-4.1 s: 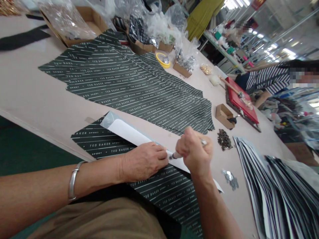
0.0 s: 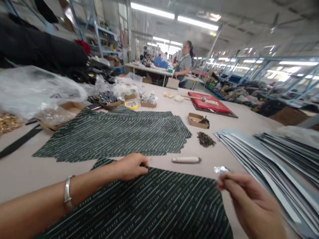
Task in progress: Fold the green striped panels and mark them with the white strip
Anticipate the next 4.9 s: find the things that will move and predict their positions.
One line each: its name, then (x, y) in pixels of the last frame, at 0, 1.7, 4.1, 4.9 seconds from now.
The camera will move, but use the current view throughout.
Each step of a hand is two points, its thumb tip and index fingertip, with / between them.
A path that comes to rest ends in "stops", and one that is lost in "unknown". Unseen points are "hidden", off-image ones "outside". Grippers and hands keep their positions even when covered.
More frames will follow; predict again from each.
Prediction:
green striped panel with white strip: (145, 206) (154, 208) (148, 199) (148, 216)
left hand: (146, 174)/(146, 176) (161, 193)/(160, 191) (142, 190)/(157, 186) (148, 195)/(154, 187)
right hand: (213, 184)/(213, 181) (165, 194)/(163, 190) (207, 166)/(204, 170) (158, 180)/(157, 186)

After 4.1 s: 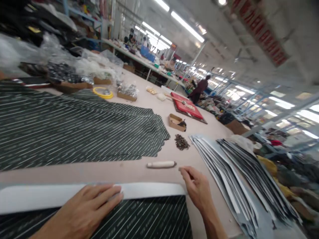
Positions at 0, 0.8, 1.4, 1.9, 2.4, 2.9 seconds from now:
white-handled hand tool: (161, 165) (161, 165) (154, 166) (151, 174) (147, 187) (133, 193)
green striped panel with white strip: (110, 212) (96, 236) outside (107, 229) (95, 236) (90, 237)
left hand: (102, 205)/(124, 197) (110, 212)/(120, 199) (109, 209)/(119, 200) (110, 214)/(115, 208) (111, 208)/(120, 200) (110, 206)/(120, 200)
right hand: (182, 170)/(178, 174) (127, 189)/(125, 196) (151, 167)/(153, 163) unknown

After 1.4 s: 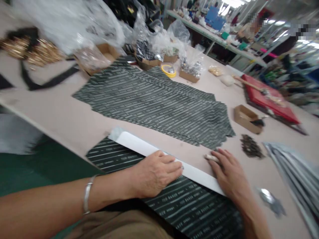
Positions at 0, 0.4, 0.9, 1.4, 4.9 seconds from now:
white-handled hand tool: (217, 160) (216, 167) (215, 179) (213, 180) (225, 157)
green striped panel with white strip: (164, 193) (175, 190) (167, 189) (165, 188) hidden
left hand: (178, 177)/(184, 174) (178, 181)/(180, 178) (178, 176)/(184, 174) (179, 176)/(185, 175) (172, 120)/(172, 114)

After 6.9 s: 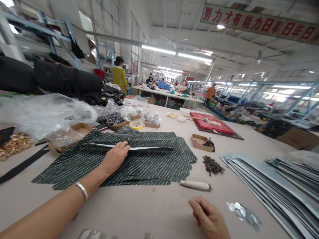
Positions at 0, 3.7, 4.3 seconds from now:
green striped panel with white strip: hidden (156, 233) outside
green striped panel with white strip: (122, 163) (154, 195) (154, 195)
right hand: (191, 200)/(190, 210) (189, 220)/(185, 219) (174, 220)/(171, 221)

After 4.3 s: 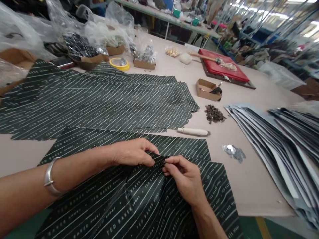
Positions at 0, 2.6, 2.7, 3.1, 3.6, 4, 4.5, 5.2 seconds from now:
green striped panel with white strip: (137, 196) (156, 166) (157, 164) (153, 167) (148, 170) (141, 181) (138, 182) (134, 178)
right hand: (167, 163)/(164, 163) (174, 175)/(171, 169) (211, 163)/(205, 161) (228, 148)/(223, 147) (227, 139)/(223, 145) (164, 155)/(165, 164) (159, 154)/(161, 161) (181, 133)/(180, 128)

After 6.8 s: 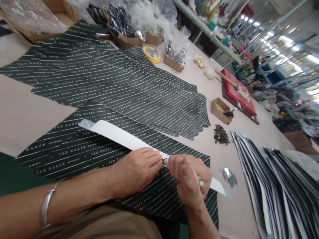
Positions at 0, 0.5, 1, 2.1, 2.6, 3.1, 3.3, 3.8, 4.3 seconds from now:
white-handled hand tool: (182, 171) (159, 143) (193, 158) (207, 146) stops
green striped panel with white strip: (142, 174) (136, 184) (133, 178) outside outside (305, 207) stops
green striped panel with white strip: (120, 138) (120, 138) (120, 138) (120, 138) (131, 148) (142, 157) (147, 161) (139, 155) (137, 185)
left hand: (160, 169)/(165, 168) (156, 166)/(161, 165) (158, 171)/(158, 170) unknown
right hand: (185, 163)/(186, 185) (142, 129)/(160, 150) (214, 149)/(209, 173) (281, 149)/(267, 145) outside (227, 146)/(224, 143) (215, 141)/(212, 141) (222, 143)/(222, 150) (185, 167)/(180, 164)

